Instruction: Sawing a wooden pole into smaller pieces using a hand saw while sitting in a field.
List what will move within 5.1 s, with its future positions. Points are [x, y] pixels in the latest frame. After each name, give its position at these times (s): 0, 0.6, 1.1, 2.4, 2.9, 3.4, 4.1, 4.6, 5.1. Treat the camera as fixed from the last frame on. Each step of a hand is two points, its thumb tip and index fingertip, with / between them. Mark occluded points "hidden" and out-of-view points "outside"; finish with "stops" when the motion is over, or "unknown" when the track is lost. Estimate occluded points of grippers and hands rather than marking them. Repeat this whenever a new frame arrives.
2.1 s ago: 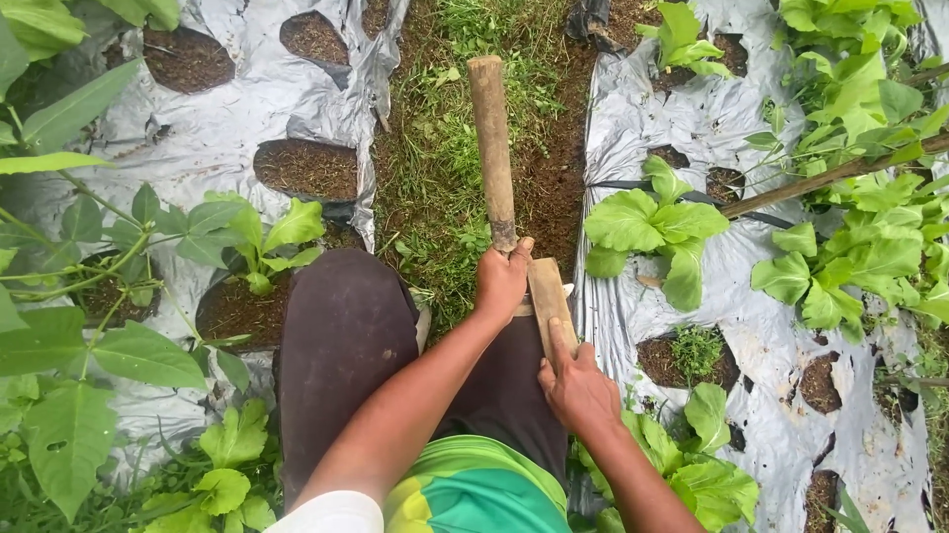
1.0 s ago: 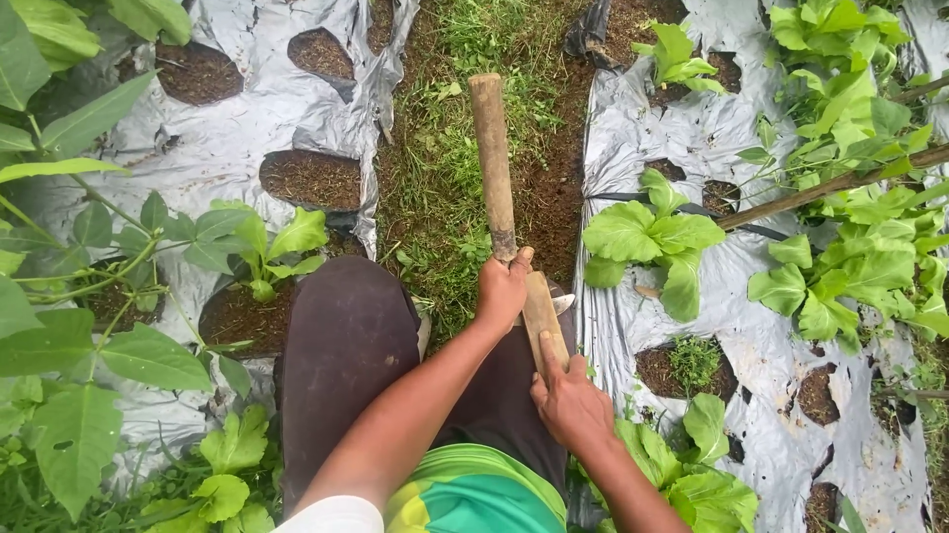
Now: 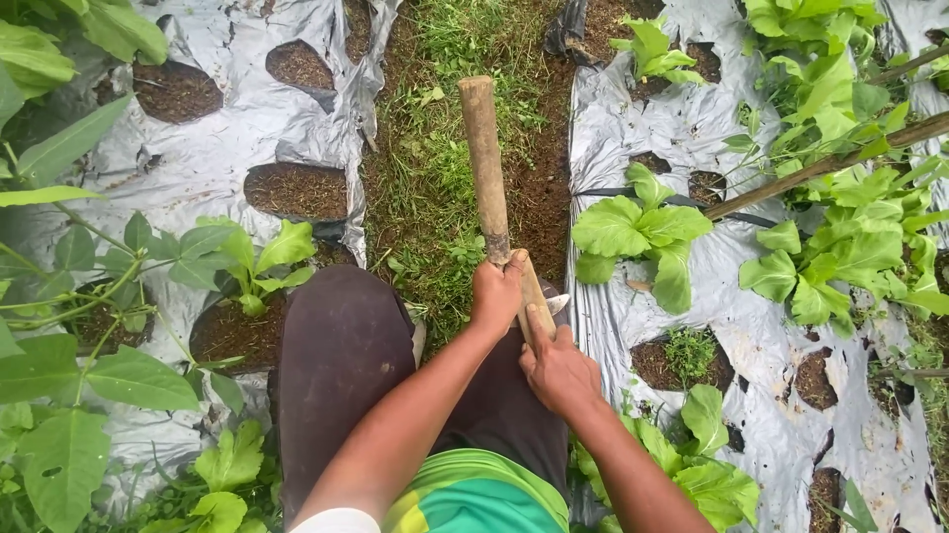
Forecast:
right hand: [526, 351]/[530, 314] [524, 350]/[528, 314] [526, 348]/[531, 311] [532, 377]/[536, 337] [534, 361]/[539, 325] [538, 352]/[544, 316] [538, 343]/[544, 309] [531, 348]/[536, 311] [528, 349]/[534, 313]

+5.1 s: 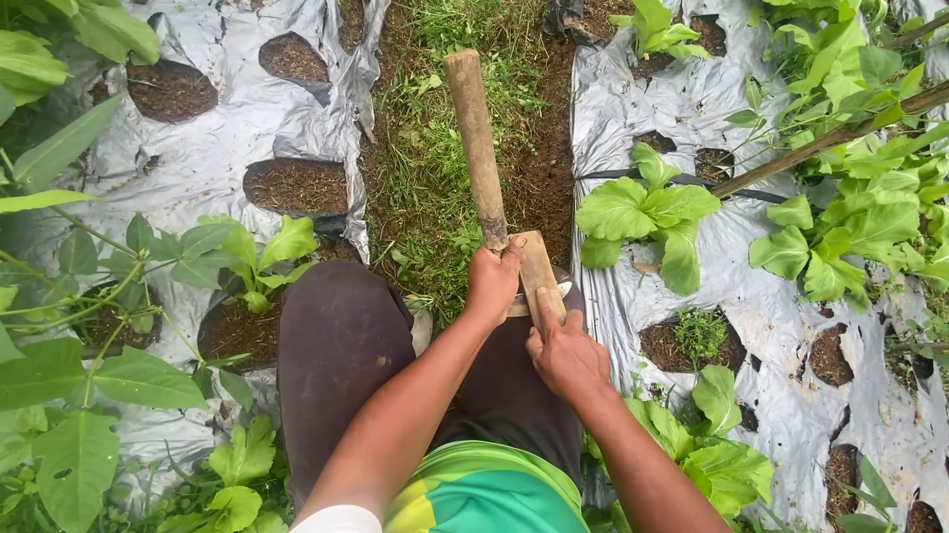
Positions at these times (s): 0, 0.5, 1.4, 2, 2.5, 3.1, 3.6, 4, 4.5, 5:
rectangular tan sharpening stone: [540, 280] [543, 294] [554, 312] [550, 290] [547, 307] [546, 292] [551, 310] [559, 313] [556, 282] [566, 302]
right hand: [536, 333]/[541, 297] [543, 351]/[547, 314] [555, 365]/[557, 326] [551, 347]/[554, 310] [544, 360]/[548, 323] [545, 348]/[549, 313] [552, 365]/[555, 327] [555, 366]/[560, 326] [554, 340]/[560, 304] [562, 355]/[569, 318]

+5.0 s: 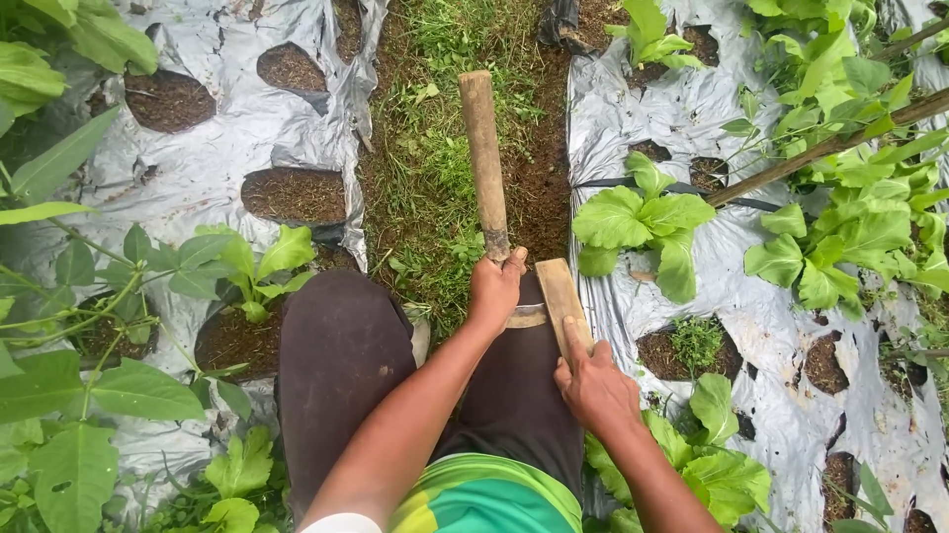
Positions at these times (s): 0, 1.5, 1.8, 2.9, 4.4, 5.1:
rectangular tan sharpening stone: [565, 308] [549, 316] [544, 297] [540, 298] [553, 308] [544, 300]
right hand: [561, 361]/[568, 324] [548, 371]/[554, 327] [544, 354]/[548, 313] [542, 356]/[546, 317] [552, 362]/[557, 324] [541, 354]/[547, 318]

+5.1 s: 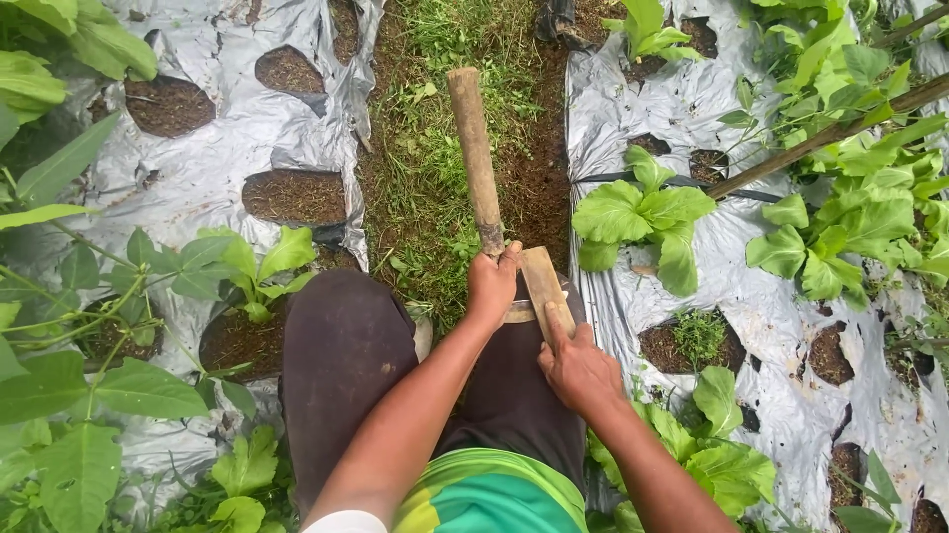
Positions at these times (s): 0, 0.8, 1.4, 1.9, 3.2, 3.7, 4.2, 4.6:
rectangular tan sharpening stone: [547, 296] [549, 314] [543, 289] [551, 315] [558, 290] [569, 310] [572, 308] [566, 293]
right hand: [545, 349]/[551, 314] [546, 366]/[552, 323] [545, 345]/[547, 307] [550, 368]/[554, 326] [558, 346]/[563, 311] [568, 359]/[571, 322] [570, 356]/[575, 321] [564, 349]/[570, 315]

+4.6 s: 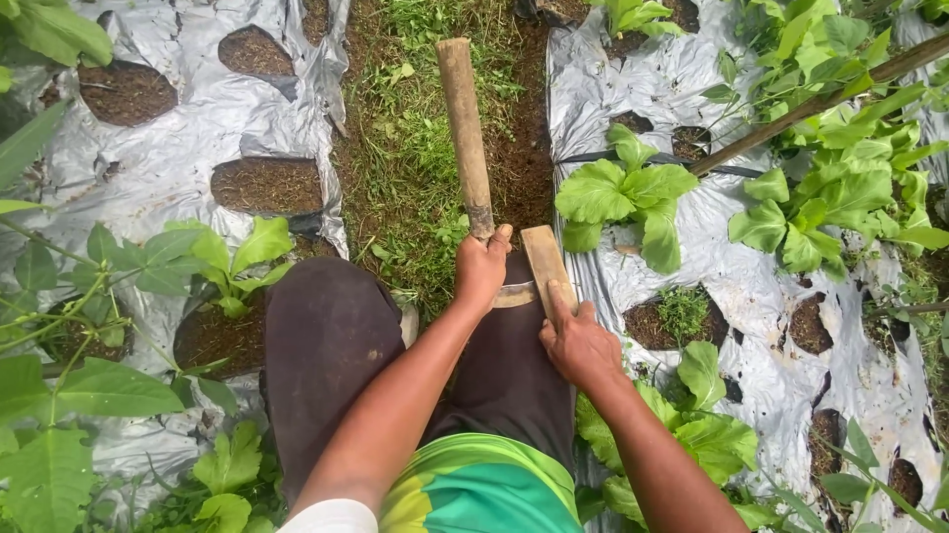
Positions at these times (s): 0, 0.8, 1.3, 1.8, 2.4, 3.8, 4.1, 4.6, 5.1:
rectangular tan sharpening stone: [549, 274] [543, 267] [541, 292] [539, 279] [538, 294] [544, 280] [541, 266] [552, 296] [552, 281]

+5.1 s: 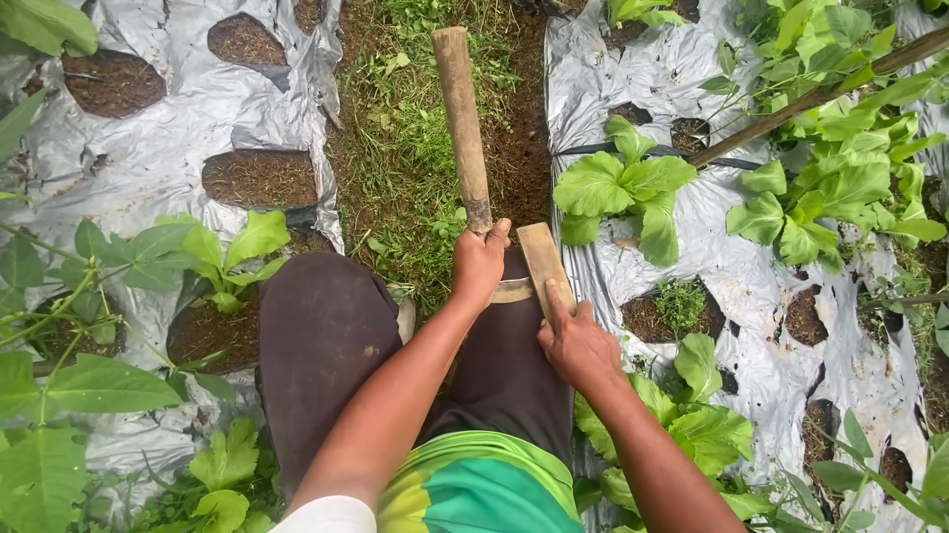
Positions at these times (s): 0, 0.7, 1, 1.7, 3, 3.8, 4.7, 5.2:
rectangular tan sharpening stone: [546, 272] [546, 286] [543, 291] [535, 285] [532, 271] [532, 268] [534, 266] [532, 274]
right hand: [545, 325]/[550, 289] [543, 335]/[546, 296] [541, 342]/[545, 303] [533, 336]/[536, 297] [527, 327]/[537, 286] stops

